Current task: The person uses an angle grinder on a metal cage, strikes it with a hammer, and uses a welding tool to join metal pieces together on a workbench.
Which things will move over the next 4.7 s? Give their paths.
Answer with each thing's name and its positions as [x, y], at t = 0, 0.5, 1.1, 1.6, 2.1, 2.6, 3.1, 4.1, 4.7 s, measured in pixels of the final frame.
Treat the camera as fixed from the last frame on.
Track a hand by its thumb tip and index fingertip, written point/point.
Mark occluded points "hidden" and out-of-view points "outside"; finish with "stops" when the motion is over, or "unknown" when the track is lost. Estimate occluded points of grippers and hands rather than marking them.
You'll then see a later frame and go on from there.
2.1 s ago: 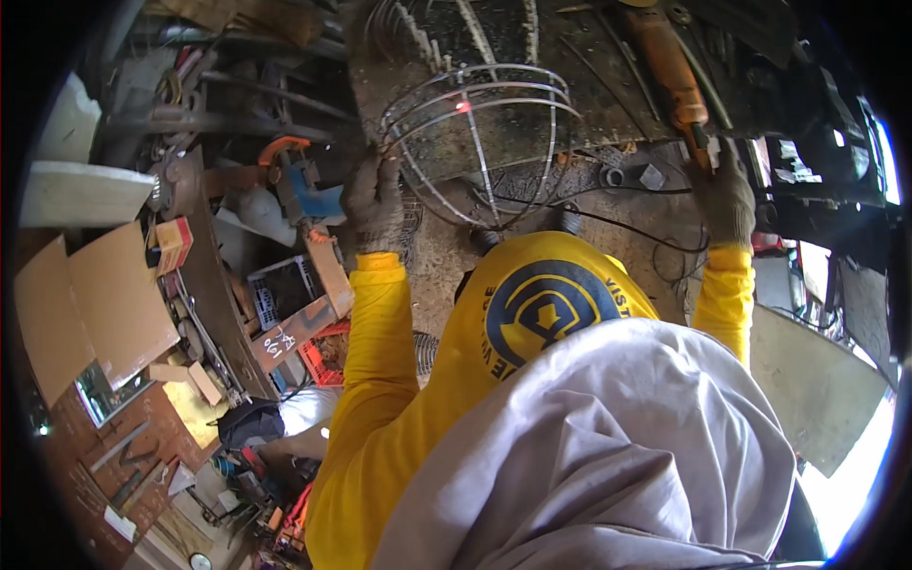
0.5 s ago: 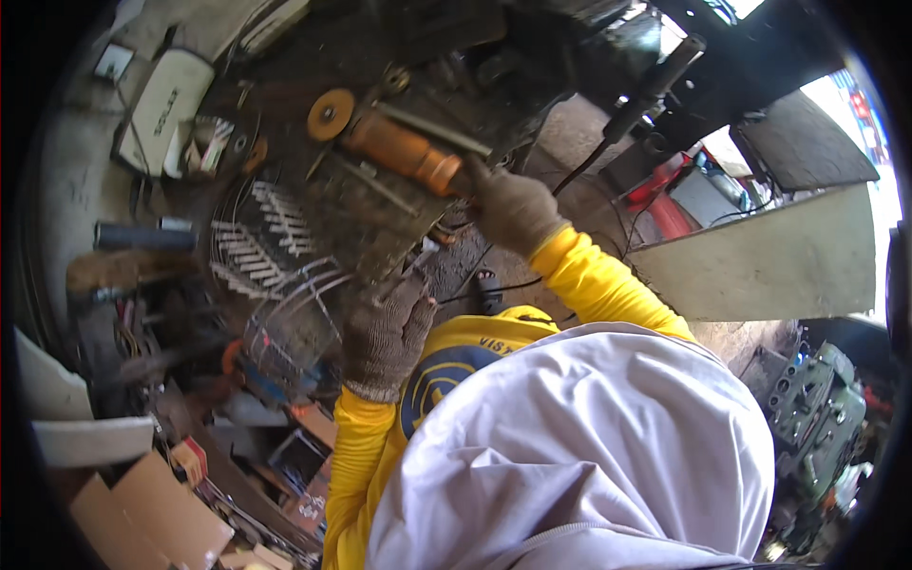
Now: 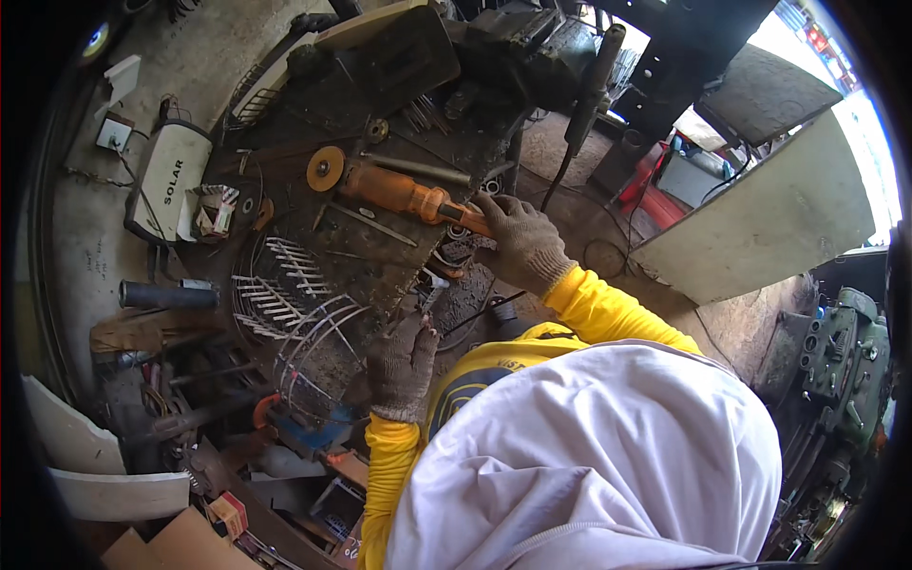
short thin metal rod: hidden hidden hidden hidden hidden [368, 277] [455, 285] [308, 368] [314, 357]
left hand: [429, 329]/[424, 317] [423, 287]/[407, 278] [386, 265]/[362, 261] [382, 267]/[363, 270] [379, 274]/[361, 284] [384, 297]/[383, 291] [477, 351]/[469, 328] [324, 406]/[309, 397] [335, 388]/[320, 383]
right hand: [482, 248]/[481, 192] [485, 253]/[477, 206] [494, 247]/[471, 207] [504, 236]/[478, 194] [512, 241]/[485, 191] [514, 237]/[488, 185] [457, 291]/[441, 283] [390, 307]/[376, 289] [384, 320]/[360, 304]

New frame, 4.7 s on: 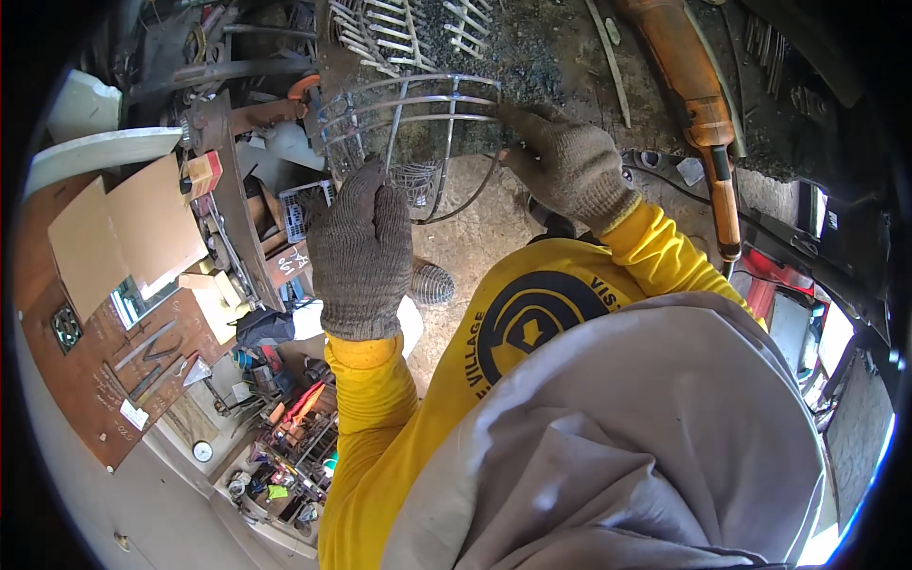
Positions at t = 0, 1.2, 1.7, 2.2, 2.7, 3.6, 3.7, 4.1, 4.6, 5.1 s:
welding torch with black cable: [858, 282] [858, 282] [858, 282] [858, 282] [858, 282] [858, 282] [858, 282] [858, 282] [861, 363] hidden
left hand: [391, 190]/[378, 169] [411, 199]/[392, 169] [401, 206]/[384, 178] [398, 200]/[380, 175] [396, 198]/[381, 172] [409, 179]/[391, 160] [408, 179]/[390, 158] [405, 176]/[388, 160] [405, 174]/[390, 156] [408, 177]/[396, 158]
right hand: [513, 151]/[504, 108] [530, 158]/[510, 109] [525, 161]/[506, 114] [523, 163]/[506, 116] [522, 164]/[506, 115] [823, 281]/[831, 285] [826, 269]/[830, 274] [829, 241]/[829, 247] [853, 337]/[873, 315] [879, 300]/[883, 269]

